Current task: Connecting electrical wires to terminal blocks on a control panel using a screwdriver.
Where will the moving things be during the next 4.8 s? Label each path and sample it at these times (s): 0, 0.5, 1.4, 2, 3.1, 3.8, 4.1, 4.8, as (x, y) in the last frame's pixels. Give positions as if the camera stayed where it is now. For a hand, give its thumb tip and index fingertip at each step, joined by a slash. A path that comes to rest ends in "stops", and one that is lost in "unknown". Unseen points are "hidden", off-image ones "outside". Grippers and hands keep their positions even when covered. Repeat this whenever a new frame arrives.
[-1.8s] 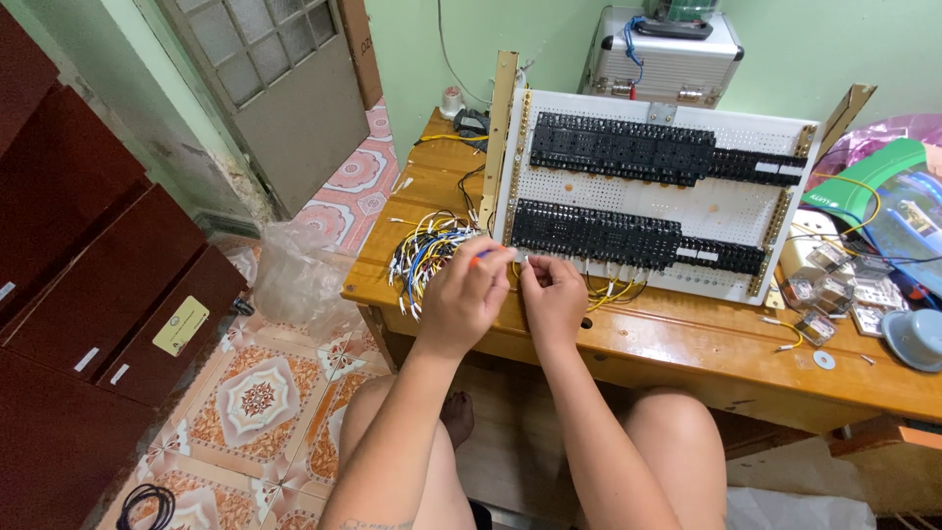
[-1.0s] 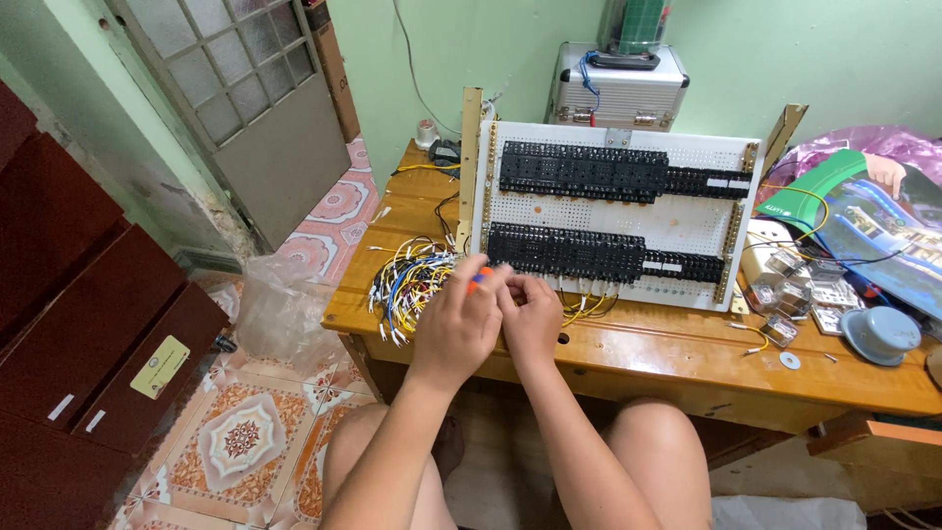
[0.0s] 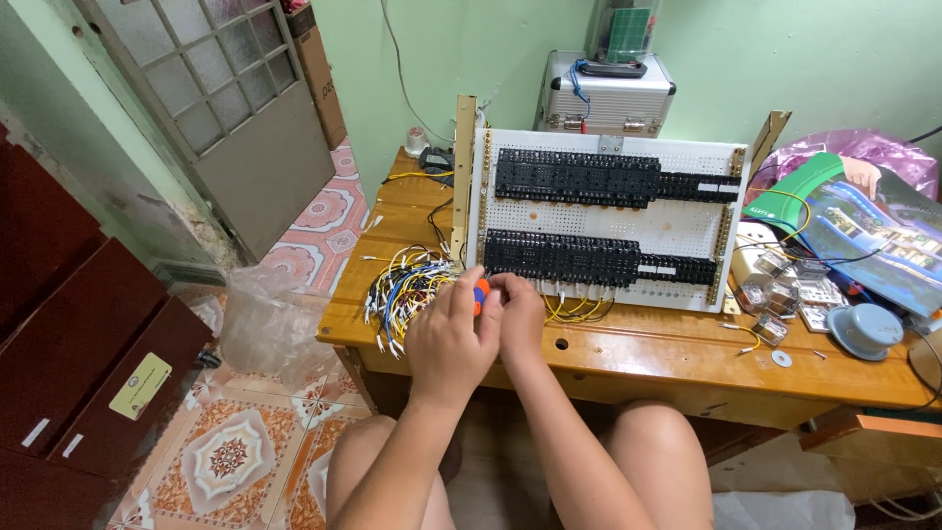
orange and blue screwdriver: (480, 293) (477, 291) (478, 292) (441, 284) (469, 292) (481, 308) (487, 303) (480, 286)
left hand: (494, 297)/(484, 269) (486, 297)/(475, 257) (489, 292)/(485, 271) (437, 282)/(440, 277) (471, 290)/(468, 289) (497, 298)/(489, 288) (499, 301)/(492, 275) (476, 300)/(476, 266)

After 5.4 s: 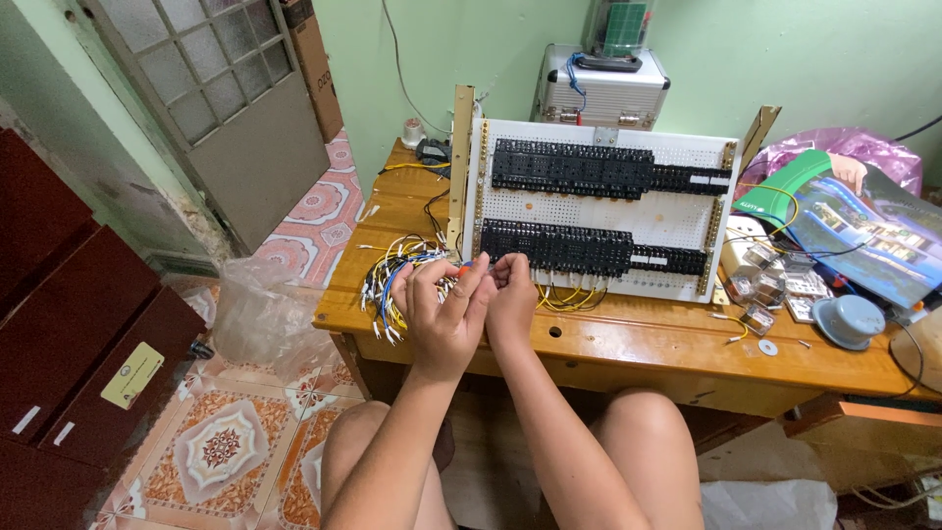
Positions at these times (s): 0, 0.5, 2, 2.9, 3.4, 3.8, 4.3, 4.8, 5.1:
orange and blue screwdriver: (465, 272) (478, 265) (487, 270) stops
left hand: (485, 279)/(484, 260) (475, 277)/(483, 256) (487, 282)/(493, 259) (485, 285)/(485, 252) (494, 284)/(494, 257) (484, 282)/(483, 250) (488, 283)/(490, 252) (501, 281)/(507, 259) (493, 284)/(482, 275)
right hand: (489, 278)/(498, 269) (490, 279)/(497, 272) (490, 278)/(495, 276) (490, 278)/(496, 273) (488, 278)/(495, 274) (487, 278)/(493, 275) (484, 282)/(492, 271) (528, 323)/(530, 321) (552, 325)/(552, 321)

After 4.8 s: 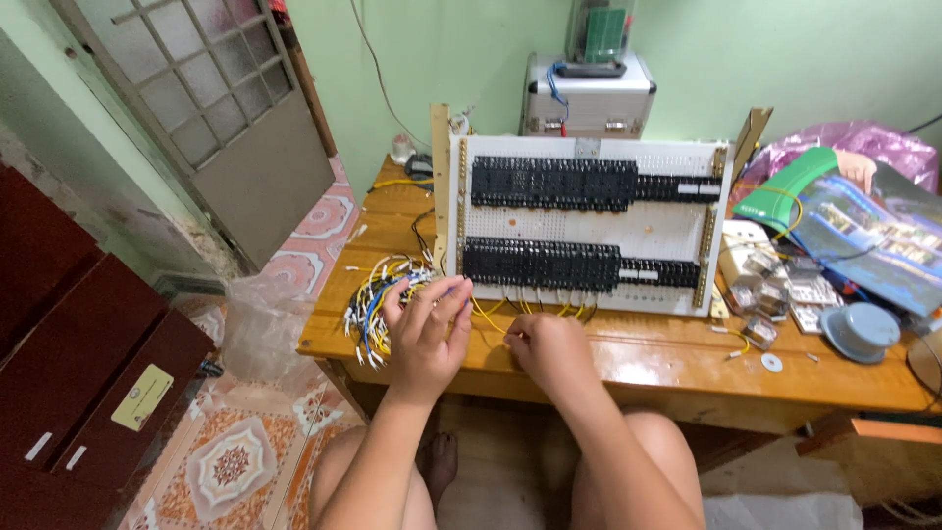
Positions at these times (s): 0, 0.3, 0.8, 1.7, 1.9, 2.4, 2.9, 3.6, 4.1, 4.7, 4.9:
orange and blue screwdriver: (453, 293) (453, 301) (483, 302) (539, 298) (547, 305) (553, 315) (546, 311) (514, 302) (520, 309) (556, 307) (553, 310)
yellow jumper wire: (489, 319) (500, 325) (521, 307) (482, 304) (473, 304) (469, 301) hidden hidden (536, 314) (475, 306) (474, 306)
left hand: (470, 305)/(472, 284) (460, 310)/(444, 302) (491, 313)/(481, 304) (545, 321)/(561, 303) (561, 326)/(571, 310) (572, 315)/(559, 292) (557, 313)/(553, 283) (529, 291)/(517, 291) (539, 295)/(528, 295) (578, 321)/(579, 294) (576, 321)/(582, 298)
right hand: (511, 342)/(513, 340) (532, 344)/(533, 340) (547, 299)/(563, 282) (548, 307)/(558, 288) (549, 308)/(550, 295) (566, 311)/(544, 296) (541, 302)/(545, 293) (542, 303)/(545, 295) (543, 300)/(546, 291) (556, 298)/(554, 298) (564, 293)/(557, 296)

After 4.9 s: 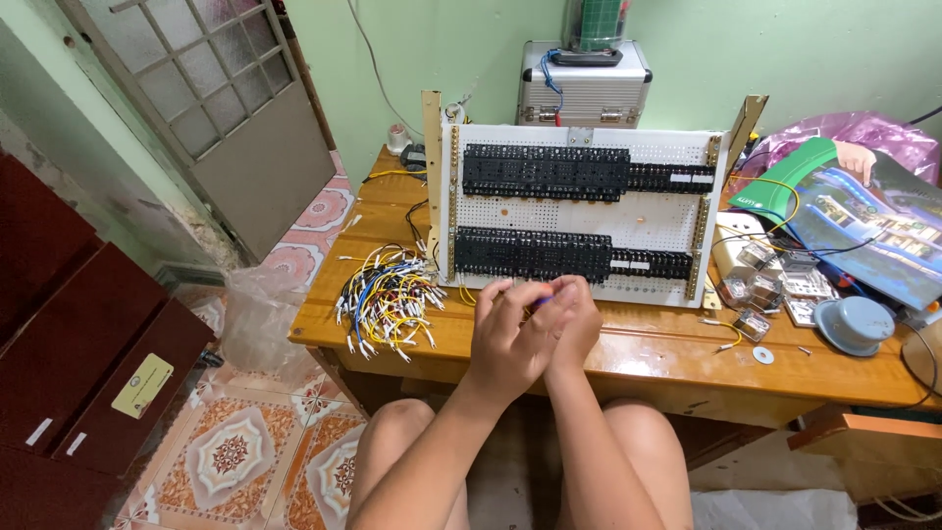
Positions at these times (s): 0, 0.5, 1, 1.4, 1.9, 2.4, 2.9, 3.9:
yellow jumper wire: (468, 297) (468, 300) (514, 309) (504, 310) (496, 310) (485, 303) (487, 303) hidden
left hand: (567, 312)/(572, 289) (548, 317)/(562, 281) (562, 314)/(563, 289) (544, 309)/(550, 289) (547, 312)/(559, 295) (546, 313)/(558, 290) (546, 313)/(564, 286) (560, 308)/(567, 284)

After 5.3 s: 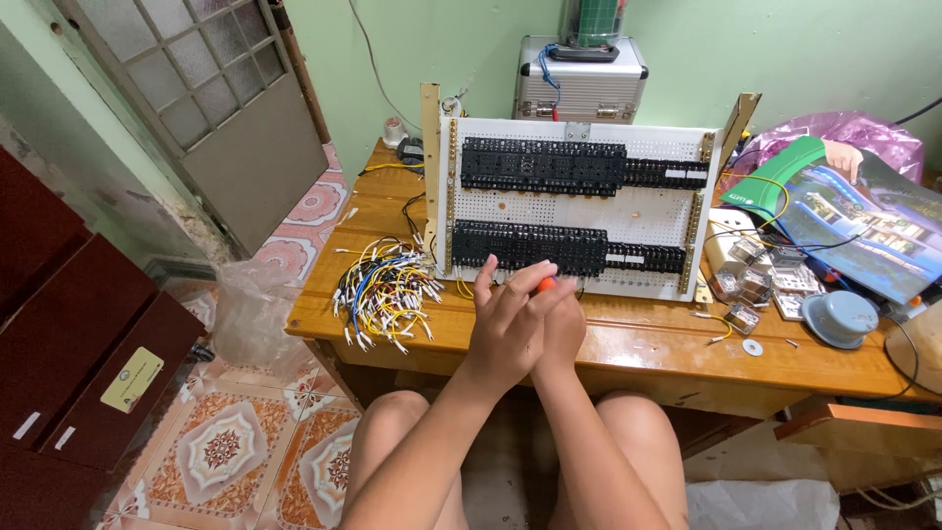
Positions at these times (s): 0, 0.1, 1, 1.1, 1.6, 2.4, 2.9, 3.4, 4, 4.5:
orange and blue screwdriver: (546, 284) (540, 294) (388, 284) (392, 279) (387, 273) (458, 292) (511, 325) (516, 337) (487, 345) (486, 345)
yellow jumper wire: hidden hidden hidden (380, 244) (404, 219) (482, 245) (546, 297) (548, 295) (519, 298) (517, 299)
left hand: (543, 299)/(573, 283) (543, 309)/(567, 307) (403, 283)/(398, 291) (406, 275)/(403, 281) (402, 247)/(398, 250) (481, 276)/(479, 280) (533, 318)/(529, 321) (545, 322)/(542, 319) (506, 289)/(507, 282) (503, 276)/(514, 277)
right hand: (523, 292)/(530, 290) (520, 295)/(535, 288) (505, 301)/(517, 293) (506, 301)/(517, 294) (510, 298)/(517, 293) (528, 281)/(516, 285) (536, 297)/(523, 282) (555, 285)/(550, 279) (522, 314)/(525, 303) (507, 321)/(516, 316)

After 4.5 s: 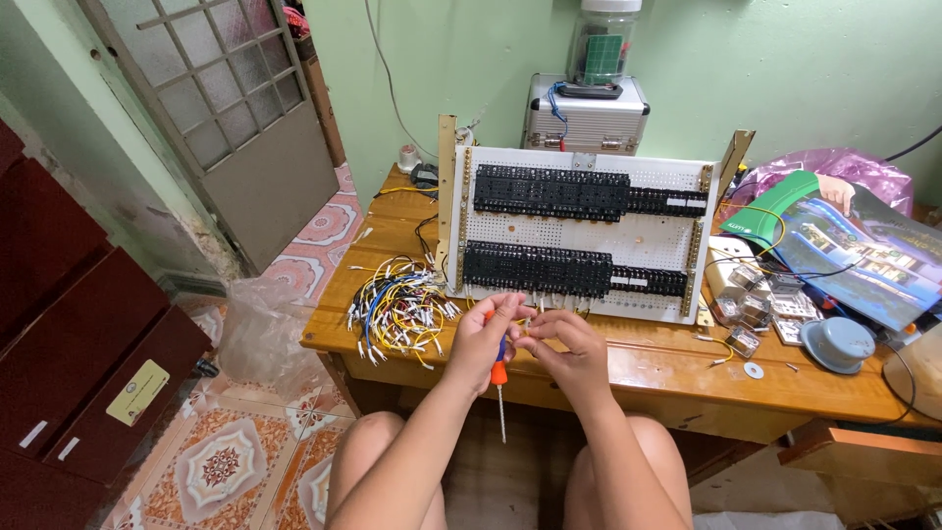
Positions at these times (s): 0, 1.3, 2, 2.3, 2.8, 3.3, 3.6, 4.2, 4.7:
orange and blue screwdriver: (497, 362) (498, 365) (516, 340) (517, 339) (488, 315) (512, 302) (513, 301) (528, 309) (529, 307)
yellow jumper wire: (528, 318) (541, 333) (547, 355) (547, 353) (556, 343) (535, 342) (532, 325) hidden hidden
left hand: (515, 295)/(525, 297) (527, 310)/(530, 316) (540, 330)/(539, 328) (534, 331)/(536, 332) (487, 309)/(495, 273) (518, 306)/(516, 304) (519, 307)/(519, 304) (546, 329)/(548, 315) (537, 317)/(538, 283)
right hand: (518, 338)/(527, 334) (558, 311)/(561, 296) (543, 317)/(541, 317) (538, 319)/(540, 319) (557, 313)/(560, 309) (534, 316)/(536, 310) (530, 326)/(538, 299) (537, 319)/(534, 300) (526, 321)/(527, 316)

